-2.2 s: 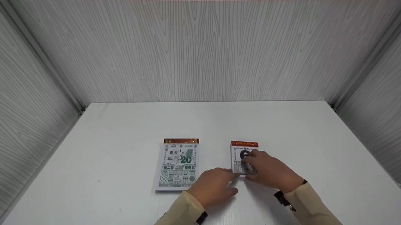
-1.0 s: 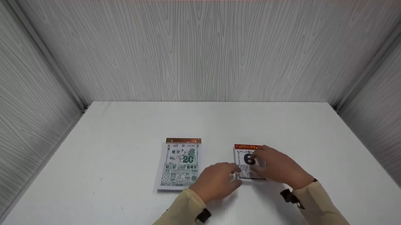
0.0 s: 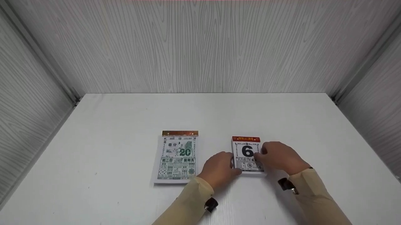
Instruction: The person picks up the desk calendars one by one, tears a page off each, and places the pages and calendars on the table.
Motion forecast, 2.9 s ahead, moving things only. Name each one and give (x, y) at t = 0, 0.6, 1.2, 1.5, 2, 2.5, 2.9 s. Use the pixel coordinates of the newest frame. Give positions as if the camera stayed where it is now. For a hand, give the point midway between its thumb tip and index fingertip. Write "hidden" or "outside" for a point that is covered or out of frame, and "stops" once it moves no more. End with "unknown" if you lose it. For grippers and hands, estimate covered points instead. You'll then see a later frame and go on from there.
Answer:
small red-topped tear-off calendar: (247, 154) (247, 155) (244, 155) (243, 152) (241, 145) (237, 140) (235, 140)
left hand: (235, 166) (236, 166) (230, 162) (228, 159) (227, 145) (221, 133) (218, 127)
right hand: (257, 154) (256, 155) (254, 155) (252, 151) (250, 142) (248, 130) (245, 130)

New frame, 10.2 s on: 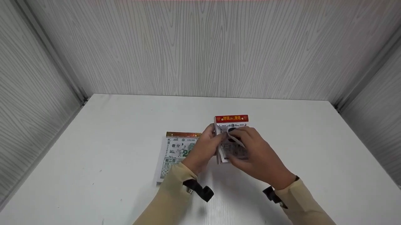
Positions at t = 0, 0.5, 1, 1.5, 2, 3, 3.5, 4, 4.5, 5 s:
small red-topped tear-off calendar: (231, 139) (234, 140) (234, 142) (234, 146) (234, 146) (234, 147) (236, 149) (238, 152) (238, 151) (239, 146)
calendar page numbered 6: (233, 135) (236, 136) (236, 134) (236, 136) (234, 135) (234, 134) (238, 134) (242, 134) (240, 136) (240, 137)
right hand: (227, 139) (231, 137) (234, 135) (233, 136) (231, 137) (230, 128) (237, 125) (241, 123) (239, 130) (236, 127)

